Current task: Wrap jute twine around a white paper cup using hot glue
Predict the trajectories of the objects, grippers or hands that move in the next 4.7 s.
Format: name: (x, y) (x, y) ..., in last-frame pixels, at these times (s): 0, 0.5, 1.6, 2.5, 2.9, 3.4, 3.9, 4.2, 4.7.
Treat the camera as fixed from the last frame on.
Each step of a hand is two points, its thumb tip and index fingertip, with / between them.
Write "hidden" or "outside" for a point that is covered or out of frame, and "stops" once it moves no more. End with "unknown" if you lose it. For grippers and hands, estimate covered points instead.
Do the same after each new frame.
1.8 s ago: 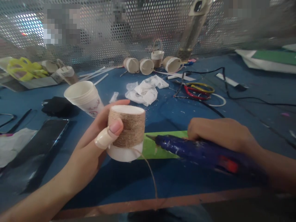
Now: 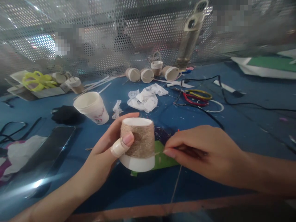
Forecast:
twine-wrapped white paper cup: (138, 144) (142, 149) (143, 148) (144, 152) (147, 155) (148, 157) (149, 159) stops
jute twine strand: (176, 160) (176, 164) (177, 166) (175, 174) (174, 178) (174, 180) stops
left hand: (140, 122)/(139, 116) (139, 127)/(142, 119) (146, 128)/(142, 119) (150, 137)/(146, 125) (147, 147)/(151, 129) (153, 155)/(154, 131) (150, 161)/(156, 134) (151, 163)/(157, 134) (153, 164)/(157, 135)
right hand: (164, 146)/(164, 157) (165, 147)/(172, 162) (165, 146)/(173, 161) (163, 153)/(172, 165) (162, 156)/(172, 166) (163, 157)/(175, 169) (163, 157)/(173, 169) stops

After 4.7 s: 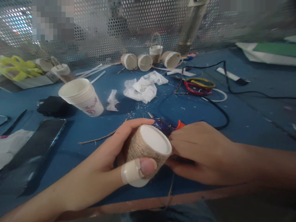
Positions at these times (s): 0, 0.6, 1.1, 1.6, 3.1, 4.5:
twine-wrapped white paper cup: (148, 154) (148, 154) (147, 153) (147, 154) (147, 156) (142, 148)
left hand: (152, 158)/(157, 125) (148, 162)/(157, 127) (149, 165)/(157, 129) (148, 165)/(156, 128) (161, 169)/(158, 131) (151, 166)/(149, 120)
right hand: (162, 152)/(171, 162) (167, 158)/(172, 162) (166, 158)/(171, 162) (166, 157)/(173, 165) (161, 157)/(174, 167) (168, 153)/(171, 159)

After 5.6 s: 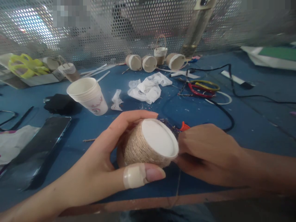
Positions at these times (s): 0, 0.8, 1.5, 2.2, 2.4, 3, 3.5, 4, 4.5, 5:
left hand: (162, 171)/(157, 118) (163, 165)/(157, 117) (172, 169)/(155, 116) (170, 170)/(157, 118) (169, 167)/(157, 117) (152, 168)/(159, 119) (160, 173)/(165, 121) (159, 177)/(164, 123) (168, 171)/(163, 121) (171, 167)/(159, 119)
right hand: (174, 148)/(176, 159) (173, 146)/(178, 158) (174, 147)/(177, 158) (171, 147)/(177, 158) (173, 149)/(177, 158) (173, 152)/(175, 157) (174, 155)/(178, 160) (173, 154)/(178, 160) (171, 153)/(178, 162) (168, 152)/(175, 159)

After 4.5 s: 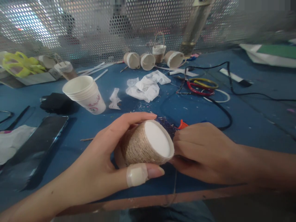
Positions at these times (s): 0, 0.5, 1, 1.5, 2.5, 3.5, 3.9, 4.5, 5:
twine-wrapped white paper cup: (146, 146) (144, 144) (141, 136) (137, 139) (135, 138) (135, 136) (135, 136) (136, 136) (149, 151)
left hand: (164, 170)/(160, 119) (168, 165)/(156, 117) (163, 157)/(148, 112) (142, 132)/(142, 105) (139, 128)/(137, 104) (145, 134)/(142, 108) (144, 135)/(141, 108) (144, 137)/(142, 109) (160, 178)/(160, 127)
right hand: (168, 151)/(176, 160) (165, 150)/(173, 158) (167, 151)/(168, 157) (170, 149)/(172, 158) (173, 153)/(174, 160) (173, 153)/(173, 159) (171, 152)/(171, 159) (170, 150)/(171, 159) (174, 155)/(179, 164)

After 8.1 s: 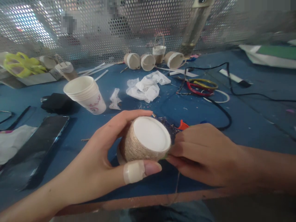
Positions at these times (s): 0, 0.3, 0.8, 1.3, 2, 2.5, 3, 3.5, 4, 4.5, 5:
twine-wrapped white paper cup: (146, 142) (146, 142) (147, 144) (147, 147) (148, 148) (148, 148) (147, 147) (137, 138) (137, 139) (137, 140) (138, 140)
jute twine strand: (179, 175) (178, 175) (178, 176) (176, 176) (175, 177) (175, 177) (176, 176) (179, 172) (181, 169) stops
left hand: (151, 166)/(154, 118) (154, 167)/(154, 118) (154, 169)/(157, 121) (161, 170)/(157, 123) (162, 167)/(159, 124) (157, 160)/(162, 124) (154, 164)/(158, 121) (146, 138)/(145, 107) (151, 142)/(143, 109) (153, 143)/(144, 111) (151, 144)/(145, 111)
right hand: (168, 154)/(171, 159) (168, 155)/(167, 158) (166, 154)/(169, 160) (166, 156)/(169, 161) (169, 156)/(174, 165) (169, 155)/(171, 162) (166, 158)/(169, 161) (170, 153)/(170, 158) (173, 147)/(167, 152) (175, 145)/(166, 150) (178, 146)/(167, 152)

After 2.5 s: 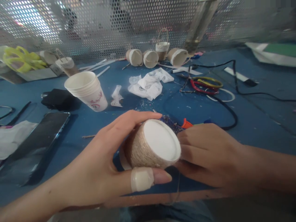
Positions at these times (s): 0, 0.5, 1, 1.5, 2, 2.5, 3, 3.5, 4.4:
twine-wrapped white paper cup: (152, 147) (151, 146) (142, 136) (141, 137) (141, 138) (142, 139) (145, 139) (149, 144) (149, 143)
jute twine strand: (179, 176) (180, 176) (183, 172) (186, 169) (187, 169) (188, 168) (189, 168) (190, 170) (187, 171)
left hand: (161, 160)/(167, 122) (158, 163)/(163, 119) (150, 136)/(149, 104) (158, 140)/(147, 106) (159, 142)/(148, 108) (156, 143)/(149, 109) (156, 146)/(153, 110) (158, 163)/(162, 118) (154, 163)/(163, 117)
right hand: (173, 154)/(174, 161) (170, 157)/(172, 160) (175, 152)/(174, 157) (178, 146)/(170, 151) (179, 144)/(170, 149) (182, 145)/(171, 151) (182, 146)/(171, 151) (182, 147)/(172, 153) (189, 154)/(177, 156)

